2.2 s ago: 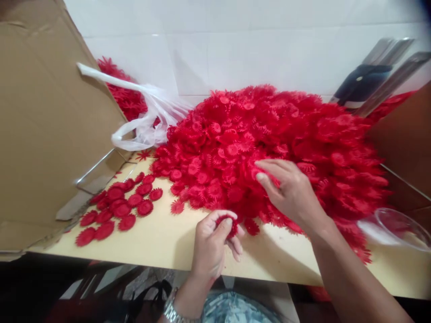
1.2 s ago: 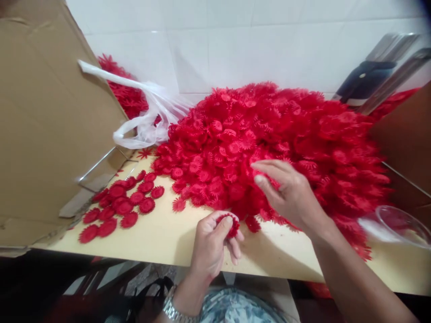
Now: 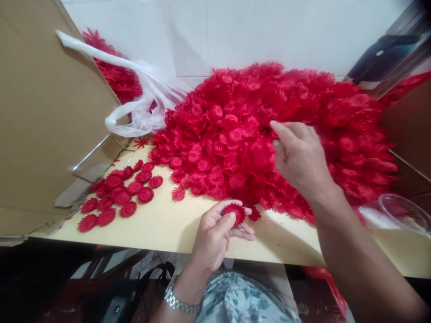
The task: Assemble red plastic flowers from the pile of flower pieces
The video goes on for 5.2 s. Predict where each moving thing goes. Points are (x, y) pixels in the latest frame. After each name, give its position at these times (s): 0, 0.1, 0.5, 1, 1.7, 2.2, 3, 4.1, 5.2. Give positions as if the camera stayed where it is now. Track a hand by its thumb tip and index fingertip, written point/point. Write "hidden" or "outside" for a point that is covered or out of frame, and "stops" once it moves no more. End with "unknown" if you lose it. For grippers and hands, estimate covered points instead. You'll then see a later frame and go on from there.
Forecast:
stack of red plastic flower pieces: (234, 215) (231, 218) (231, 219) (228, 222) (231, 231) (226, 213) (232, 218) (229, 225) (223, 213)
left hand: (241, 212)/(242, 207) (241, 213)/(240, 209) (235, 208)/(232, 226) (229, 208)/(237, 213) (230, 206)/(234, 230) (234, 201)/(235, 210) (229, 195)/(238, 217) (226, 201)/(232, 226) (235, 206)/(233, 204)
right hand: (280, 148)/(269, 136) (274, 147)/(267, 136) (239, 213)/(238, 211) (275, 144)/(273, 134) (241, 202)/(243, 212) (262, 174)/(255, 169) (234, 198)/(233, 206) (229, 217)/(230, 219) (249, 202)/(236, 196)

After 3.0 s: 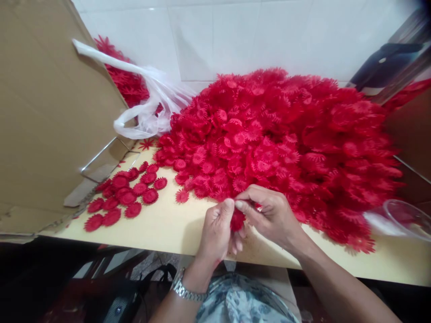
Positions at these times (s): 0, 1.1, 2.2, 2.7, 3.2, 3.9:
stack of red plastic flower pieces: (236, 220) (233, 227) (227, 215) (232, 218) (229, 213) (230, 225)
left hand: (233, 197)/(242, 219) (230, 203)/(236, 228) (238, 208)/(237, 206) (237, 200)/(237, 220) (233, 204)/(238, 205) (231, 202)/(232, 226)
right hand: (238, 201)/(237, 208) (233, 219)/(234, 221) (253, 204)/(240, 198) (243, 209)/(237, 201) (272, 146)/(274, 136) (240, 198)/(241, 211)

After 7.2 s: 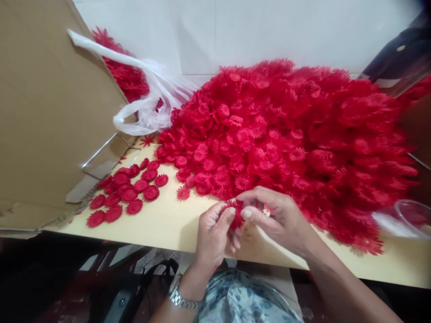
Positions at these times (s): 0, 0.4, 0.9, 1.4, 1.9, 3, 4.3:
stack of red plastic flower pieces: (235, 216) (237, 218) (241, 212) (238, 217) (239, 220) (240, 224) (230, 222)
left hand: (236, 204)/(236, 215) (232, 209)/(238, 225) (241, 216)/(240, 208) (234, 213)/(232, 229) (233, 213)/(233, 224) (242, 223)/(243, 216) (232, 208)/(233, 220)
right hand: (243, 208)/(238, 203) (233, 218)/(237, 221) (243, 207)/(244, 215) (240, 211)/(252, 229) (241, 217)/(243, 231) (243, 215)/(252, 234) (286, 165)/(278, 173)

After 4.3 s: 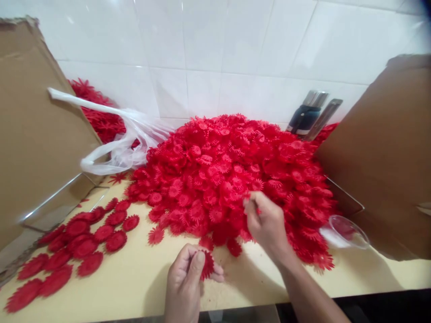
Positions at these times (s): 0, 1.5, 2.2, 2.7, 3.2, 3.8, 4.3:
stack of red plastic flower pieces: (205, 265) (210, 261) (194, 255) (212, 252) (220, 254) (213, 258) (203, 263)
left hand: (206, 248)/(208, 262) (213, 254)/(214, 264) (201, 245)/(196, 253) (221, 245)/(214, 233) (208, 237)/(224, 233) (203, 247)/(210, 237) (207, 248)/(209, 254)
right hand: (248, 199)/(243, 207) (259, 181)/(254, 181) (320, 219)/(319, 209) (331, 234)/(339, 247) unknown

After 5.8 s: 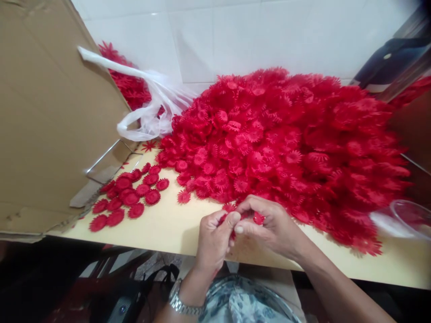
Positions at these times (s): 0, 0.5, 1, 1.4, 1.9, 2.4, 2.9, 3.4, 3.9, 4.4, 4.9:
stack of red plastic flower pieces: (232, 224) (232, 224) (226, 223) (227, 222) (232, 228) (233, 223) (228, 215) (226, 220) (234, 227) (225, 216) (227, 235)
left hand: (239, 209)/(235, 230) (233, 211)/(238, 222) (234, 215)/(233, 218) (235, 217)/(238, 214) (237, 217)/(236, 232) (237, 218)/(243, 227) (232, 210)/(235, 212) (228, 209)/(229, 227) (234, 221)/(233, 239) (227, 213)/(223, 228) (225, 214)/(225, 237)
right hand: (235, 222)/(237, 221) (273, 150)/(269, 155) (252, 199)/(243, 190) (252, 215)/(241, 208) (238, 225)/(237, 223) (240, 214)/(238, 222) (270, 146)/(264, 142) (230, 219)/(231, 218) (253, 190)/(252, 197) (273, 176)/(266, 166) (227, 225)/(231, 234)

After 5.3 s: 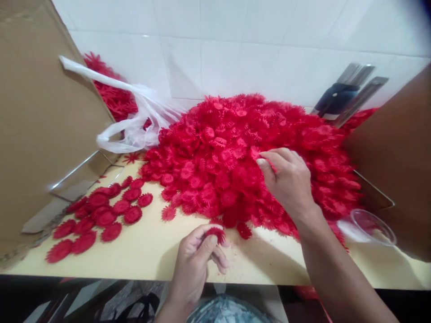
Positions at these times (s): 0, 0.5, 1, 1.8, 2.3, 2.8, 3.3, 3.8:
stack of red plastic flower pieces: (215, 237) (216, 237) (219, 242) (225, 244) (232, 256) (225, 256) (240, 243) (231, 249)
left hand: (219, 232)/(220, 237) (216, 226)/(213, 246) (219, 242)/(223, 248) (224, 245)/(225, 256) (235, 251)/(232, 253) (223, 251)/(222, 259) (205, 239)/(199, 247) (223, 243)/(228, 242)
right hand: (262, 164)/(259, 164) (228, 233)/(226, 230) (222, 240)/(220, 231) (227, 240)/(231, 253) (227, 239)/(242, 257) (226, 257)/(229, 269) (239, 243)/(244, 249) (234, 244)/(233, 252)

